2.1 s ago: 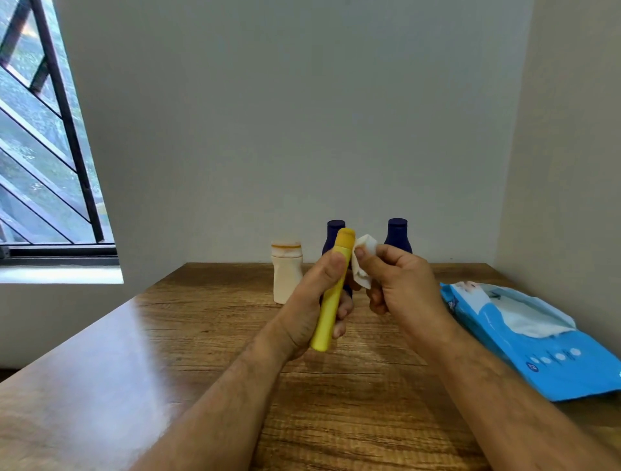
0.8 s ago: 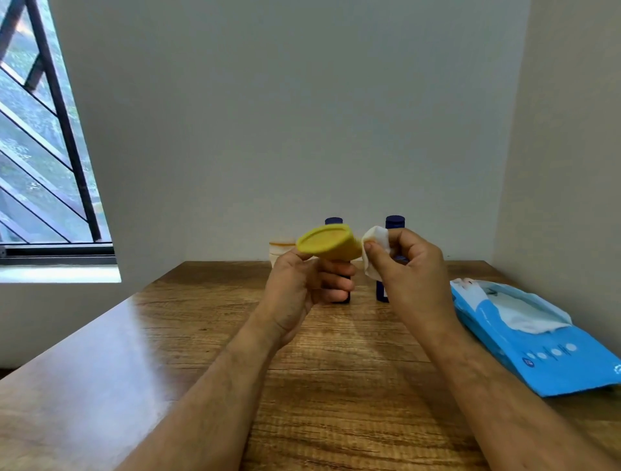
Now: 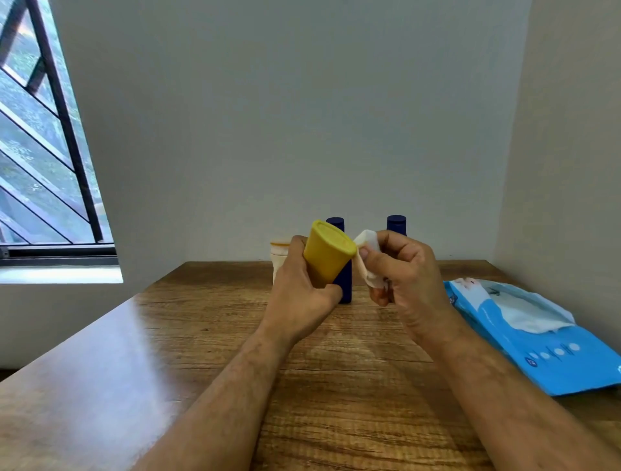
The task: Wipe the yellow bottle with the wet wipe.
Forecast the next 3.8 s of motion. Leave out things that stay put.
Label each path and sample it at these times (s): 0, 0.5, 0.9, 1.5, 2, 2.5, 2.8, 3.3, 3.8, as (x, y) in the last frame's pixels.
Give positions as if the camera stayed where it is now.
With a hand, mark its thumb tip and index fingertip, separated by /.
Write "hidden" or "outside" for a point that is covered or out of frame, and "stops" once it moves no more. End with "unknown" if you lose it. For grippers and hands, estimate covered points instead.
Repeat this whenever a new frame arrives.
yellow lotion bottle: (324, 259) (327, 276) (323, 270) (325, 272) (323, 269) (319, 272) (330, 285) (332, 288) (327, 269)
white wet wipe: (367, 256) (356, 250) (357, 265) (353, 264) (353, 270) (349, 268) (354, 260) (353, 263) (350, 264)
left hand: (343, 286)/(328, 253) (326, 306)/(327, 279) (325, 306)/(331, 271) (329, 310)/(335, 270) (327, 311)/(334, 274) (320, 303)/(324, 274) (324, 313)/(339, 280) (327, 317)/(345, 277) (336, 314)/(347, 276)
right hand: (358, 246)/(355, 249) (349, 246)/(351, 242) (343, 263)/(347, 256) (342, 263)/(346, 253) (339, 272)/(343, 263) (341, 268)/(342, 255) (347, 256)/(349, 246) (346, 260)/(349, 253) (340, 262)/(339, 256)

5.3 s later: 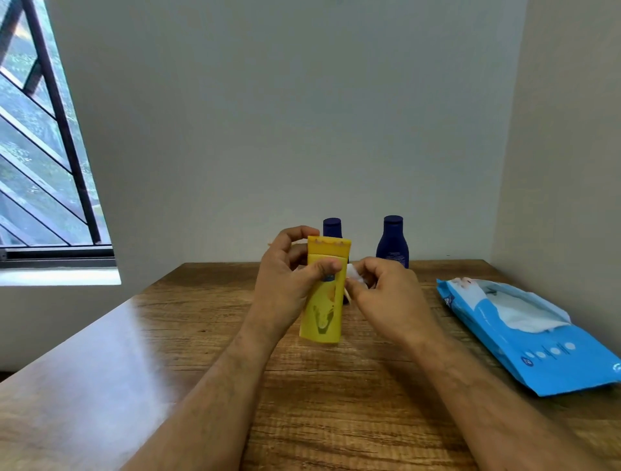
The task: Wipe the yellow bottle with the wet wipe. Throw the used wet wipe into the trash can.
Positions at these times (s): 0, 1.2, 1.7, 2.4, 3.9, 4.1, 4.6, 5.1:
yellow lotion bottle: (325, 289) (225, 277) (229, 270) (232, 265) (232, 265) (232, 265) (232, 265) hidden
white wet wipe: (353, 278) (344, 291) (338, 295) (333, 305) (332, 306) (322, 304) outside outside
left hand: (339, 263)/(319, 233) (253, 268)/(218, 253) (251, 274)/(206, 271) (262, 290)/(221, 281) (249, 296)/(187, 273) (199, 312)/(157, 274) outside outside
right hand: (341, 274)/(344, 274) (337, 286)/(340, 277) (331, 294)/(334, 281) (324, 303)/(324, 291) (323, 304)/(325, 290) (311, 302)/(313, 291) outside outside

